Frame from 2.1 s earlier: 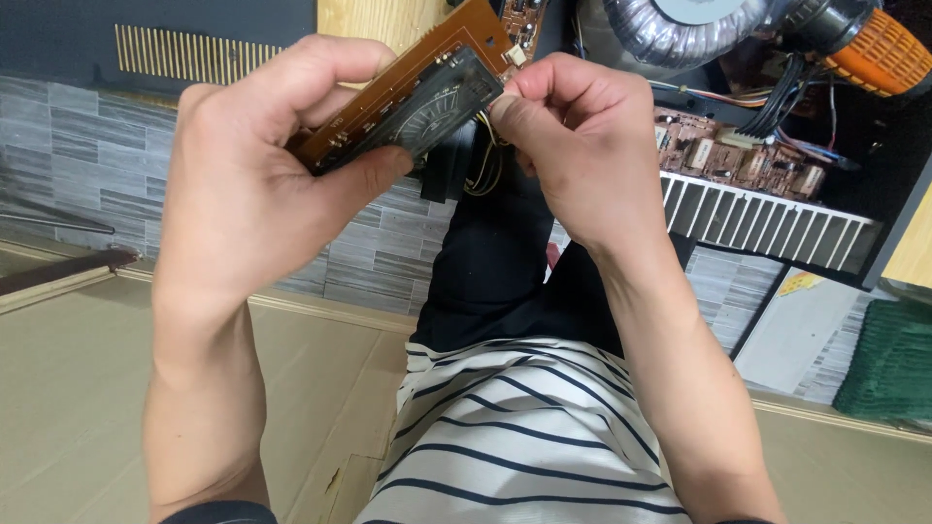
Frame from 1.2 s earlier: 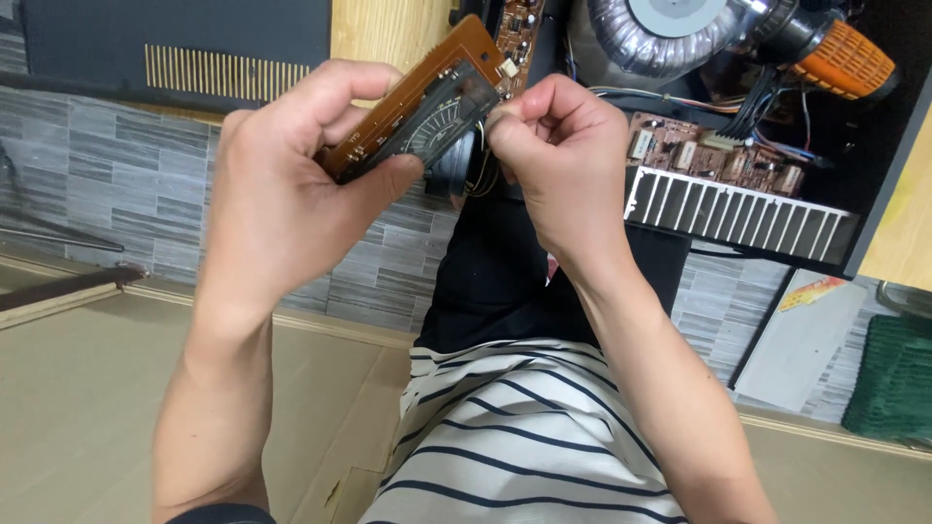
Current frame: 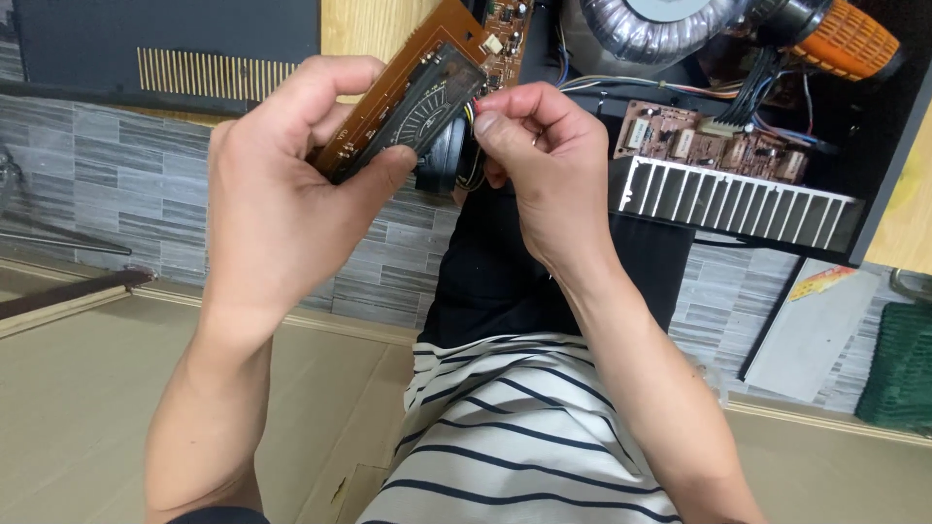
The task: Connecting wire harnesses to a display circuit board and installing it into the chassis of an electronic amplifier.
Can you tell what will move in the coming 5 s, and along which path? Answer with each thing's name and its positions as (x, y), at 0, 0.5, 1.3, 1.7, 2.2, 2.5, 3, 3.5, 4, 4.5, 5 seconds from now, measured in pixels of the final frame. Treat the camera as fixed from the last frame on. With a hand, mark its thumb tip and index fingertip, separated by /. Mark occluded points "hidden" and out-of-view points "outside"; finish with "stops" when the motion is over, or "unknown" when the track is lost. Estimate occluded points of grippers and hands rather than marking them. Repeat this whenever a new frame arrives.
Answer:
brown display circuit board: (408, 102) (420, 108) (403, 105) (402, 105) (406, 103) (408, 105) (402, 109) (401, 128) (397, 122) (403, 123) (410, 124)
multicolored wire harness: (473, 119) (478, 138) (470, 117) (470, 118) (470, 119) (471, 119) (469, 112) (473, 113) (470, 117) (472, 126) (478, 133)
left hand: (399, 152)/(399, 93) (397, 157)/(400, 98) (404, 136)/(398, 78) (400, 138)/(393, 79) (398, 141)/(394, 84) (401, 143)/(400, 88) (406, 136)/(396, 68) (392, 115)/(414, 71) (392, 124)/(410, 70) (403, 138)/(399, 67) (408, 144)/(408, 74)
right hand: (479, 114)/(479, 114) (489, 105)/(500, 124) (479, 93)/(483, 105) (486, 104)/(482, 111) (480, 92)/(480, 107) (480, 93)/(485, 110) (481, 92)/(485, 107) (497, 102)/(490, 108) (476, 125)/(481, 122) (476, 125)/(480, 128) (491, 132)/(498, 133)

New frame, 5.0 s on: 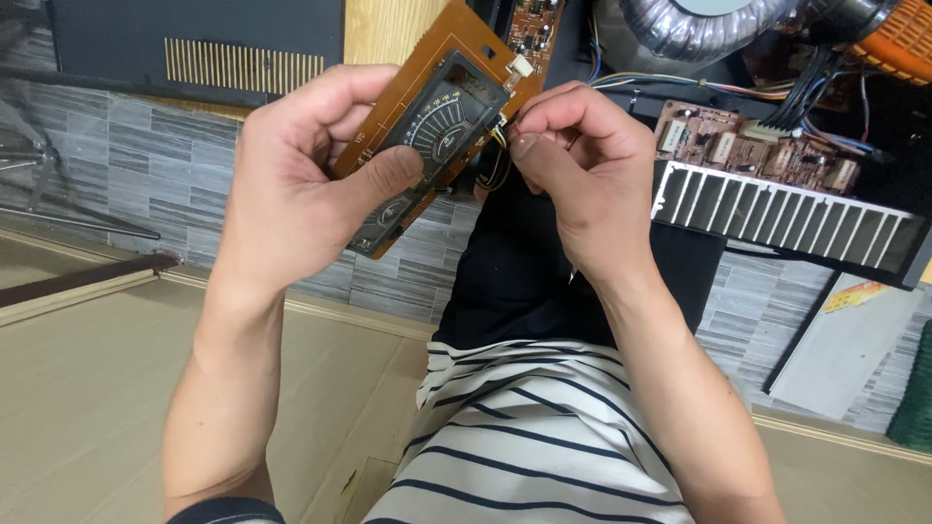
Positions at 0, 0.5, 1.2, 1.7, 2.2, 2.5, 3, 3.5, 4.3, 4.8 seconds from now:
brown display circuit board: (428, 131) (429, 119) (424, 129) (422, 129) (427, 225) (449, 227) (462, 210) (467, 209) (468, 210) (469, 219)
multicolored wire harness: (499, 140) (512, 112) (508, 130) (498, 125) (480, 178) (493, 188) (492, 194) (488, 176) (496, 187) (511, 186)
left hand: (425, 152)/(427, 79) (427, 117)/(443, 60) (423, 144)/(430, 80) (418, 146)/(420, 77) (425, 255)/(408, 201) (446, 260)/(426, 208) (455, 243)/(431, 214) (449, 236)/(428, 206) (455, 239)/(437, 207) (459, 249)/(441, 209)
right hand: (513, 139)/(520, 141) (548, 130)/(555, 135) (536, 140)/(538, 144) (528, 130)/(531, 149) (489, 188)/(496, 181) (479, 192)/(492, 179) (492, 192)/(490, 188) (488, 192)/(492, 180) (482, 189)/(498, 184) (502, 188)/(512, 183)

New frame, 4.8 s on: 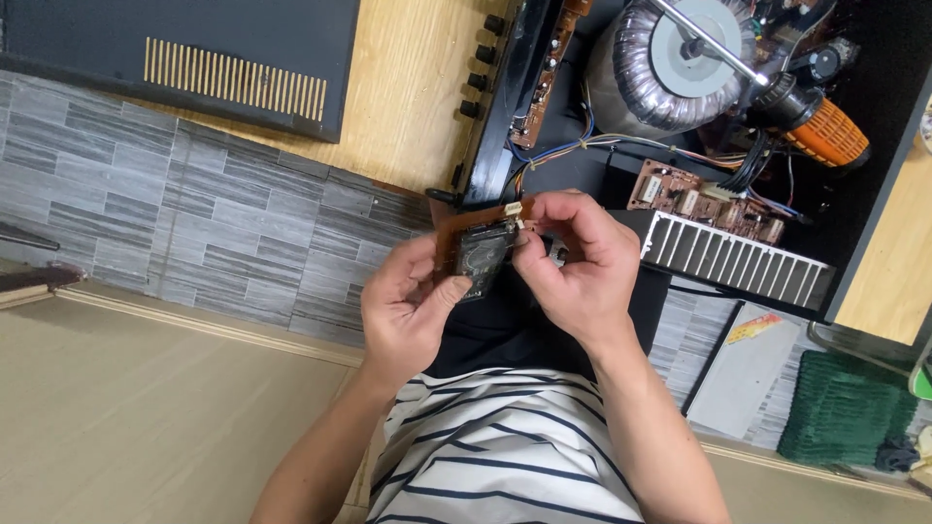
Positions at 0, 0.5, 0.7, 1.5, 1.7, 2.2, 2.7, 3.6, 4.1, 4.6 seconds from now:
brown display circuit board: (478, 250) (478, 258) (479, 258) (477, 267) (477, 267) (478, 258) (461, 257) (448, 256) (472, 263) (467, 275)
multicolored wire harness: (527, 223) (531, 218) (532, 216) (531, 216) (533, 216) (532, 222) (514, 222) (511, 199) (519, 209) (516, 211)
left hand: (467, 278)/(451, 239) (468, 281)/(452, 227) (470, 284)/(451, 228) (473, 287)/(459, 227) (471, 285)/(458, 226) (468, 282)/(454, 226) (451, 288)/(431, 235) (442, 294)/(415, 240) (462, 299)/(436, 243) (453, 303)/(437, 252)
right hand: (519, 224)/(528, 220) (528, 221)/(531, 210) (524, 221)/(530, 207) (523, 215)/(524, 203) (524, 219)/(525, 207) (529, 225)/(534, 212) (527, 218)/(540, 184) (560, 181)/(556, 172) (501, 254)/(502, 247) (533, 267)/(512, 242)

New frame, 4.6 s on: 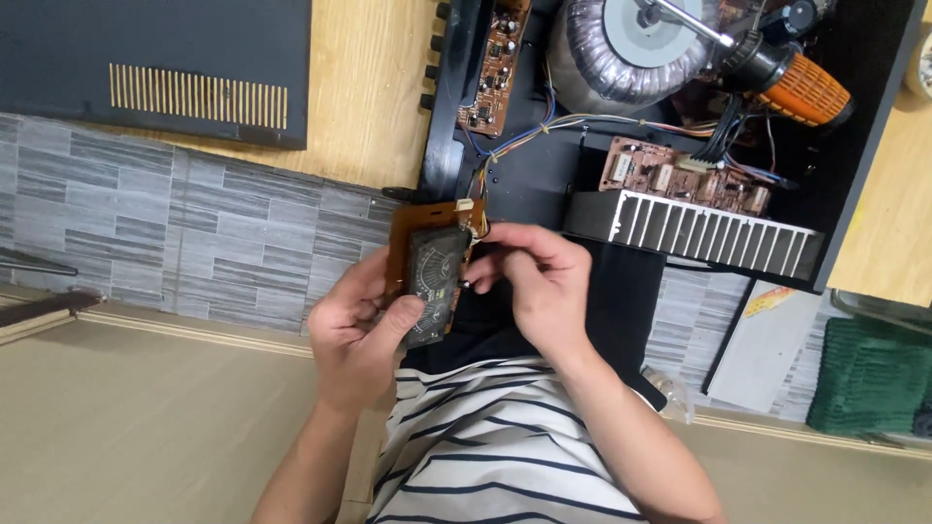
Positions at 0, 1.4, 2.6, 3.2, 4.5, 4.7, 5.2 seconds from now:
brown display circuit board: (431, 271) (411, 265) (421, 264) (441, 264) (438, 261) stops
left hand: (419, 301)/(399, 250) (400, 291)/(380, 236) (419, 295)/(385, 240) (443, 298)/(408, 246) (435, 293)/(405, 249) (438, 294)/(400, 245) (438, 290)/(400, 236)
right hand: (504, 257)/(479, 234) (494, 192)/(508, 202) (491, 198)/(490, 204) (493, 207)/(494, 217) (489, 207)/(494, 209) (485, 204)/(493, 200) (490, 194)/(496, 202)

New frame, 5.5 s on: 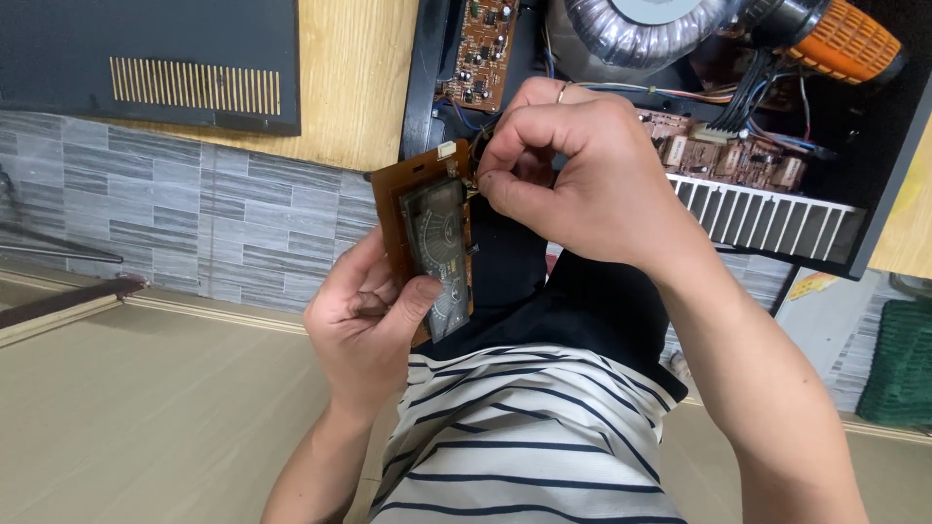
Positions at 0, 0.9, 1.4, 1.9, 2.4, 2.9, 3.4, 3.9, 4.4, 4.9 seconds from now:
brown display circuit board: (433, 242) (457, 235) (447, 242) (447, 242) (456, 235) (469, 232) (496, 249) (494, 252) (487, 247) (493, 261)
multicolored wire harness: (475, 175) (487, 157) (475, 176) (476, 177) (478, 155) (482, 140) (465, 124) (457, 127) stops
left hand: (434, 276)/(394, 219) (464, 278)/(435, 236) (454, 281)/(421, 222) (455, 284)/(412, 226) (472, 274)/(444, 218) (479, 269)/(455, 244) (499, 282)/(472, 241) (505, 274)/(490, 232) (494, 253)/(485, 226) (506, 281)/(483, 238)
right hand: (480, 170)/(493, 183) (501, 178)/(515, 183) (478, 182)/(488, 186) (489, 176)/(502, 190) (499, 175)/(495, 184) (499, 174)/(503, 184) (490, 157)/(498, 166) (475, 153)/(486, 155) (462, 138)/(479, 144) (484, 143)/(485, 143)

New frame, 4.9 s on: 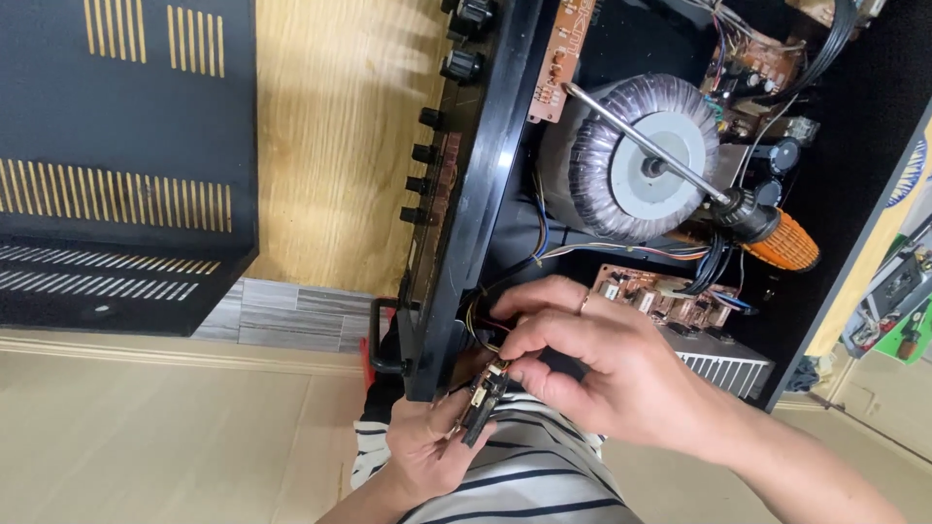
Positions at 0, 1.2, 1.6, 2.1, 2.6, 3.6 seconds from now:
left hand: (493, 417)/(476, 389) (475, 388)/(495, 352) (472, 395)/(498, 356) (489, 419)/(484, 398) (468, 401)/(477, 398) (494, 458)/(436, 404)
right hand: (515, 373)/(507, 355) (514, 351)/(524, 364) (514, 351)/(525, 366) (509, 354)/(514, 363) (506, 359)/(507, 361) (510, 364)/(506, 357)

